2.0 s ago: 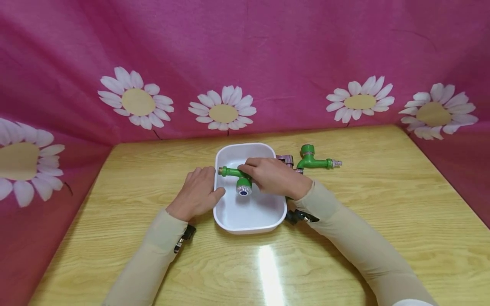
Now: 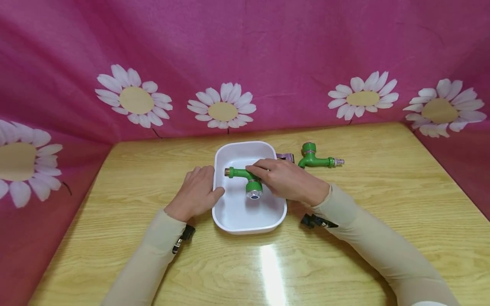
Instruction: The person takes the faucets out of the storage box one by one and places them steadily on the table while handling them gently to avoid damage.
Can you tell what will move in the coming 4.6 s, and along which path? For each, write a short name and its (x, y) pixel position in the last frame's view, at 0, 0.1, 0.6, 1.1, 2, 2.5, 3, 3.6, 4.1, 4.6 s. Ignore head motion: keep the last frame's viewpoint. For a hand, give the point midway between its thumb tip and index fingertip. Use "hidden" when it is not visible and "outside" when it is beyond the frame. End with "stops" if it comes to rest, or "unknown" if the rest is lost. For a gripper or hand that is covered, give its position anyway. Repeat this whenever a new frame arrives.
green faucet with brass tip: (251, 178) (251, 179) (253, 178) (254, 178) (256, 178) (256, 177) (257, 178) (259, 177) (261, 176) (262, 175)

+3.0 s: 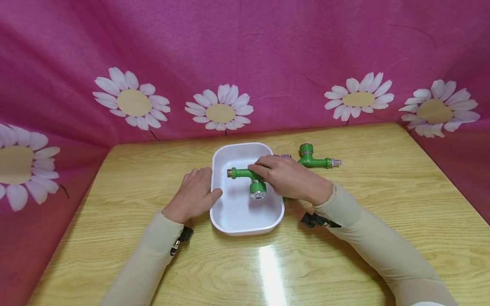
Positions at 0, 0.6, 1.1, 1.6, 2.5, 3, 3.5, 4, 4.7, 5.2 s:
green faucet with brass tip: (254, 178) (256, 178) (258, 177) (260, 176) (262, 176) (266, 178) (270, 178) (274, 175) (278, 171) (280, 170)
right hand: (259, 173) (261, 172) (262, 173) (263, 172) (266, 172) (272, 175) (274, 174) (278, 173) (283, 168) (286, 168)

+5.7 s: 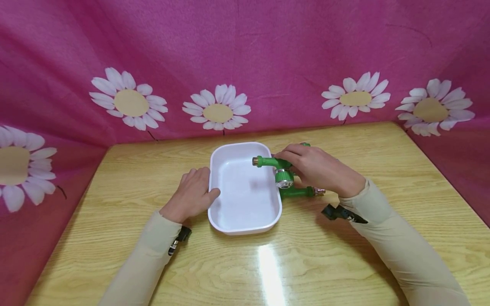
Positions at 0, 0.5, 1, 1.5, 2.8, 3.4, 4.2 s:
green faucet with brass tip: (280, 167) (282, 166) (280, 169) (281, 171) (293, 170) (297, 170) (301, 168)
right hand: (286, 166) (286, 166) (283, 167) (284, 169) (297, 170) (301, 168) (305, 165)

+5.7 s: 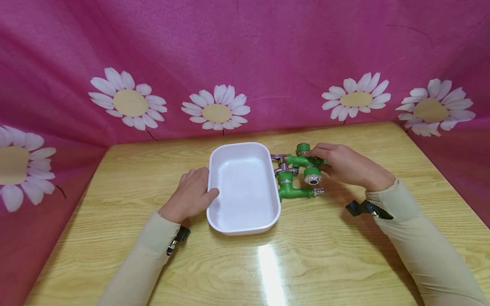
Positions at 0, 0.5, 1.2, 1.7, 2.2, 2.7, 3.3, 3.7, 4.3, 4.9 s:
green faucet with brass tip: (309, 166) (312, 166) (315, 166) (318, 168) (321, 168) (323, 169) (324, 170) stops
right hand: (313, 163) (315, 163) (320, 164) (323, 165) (327, 164) (329, 165) stops

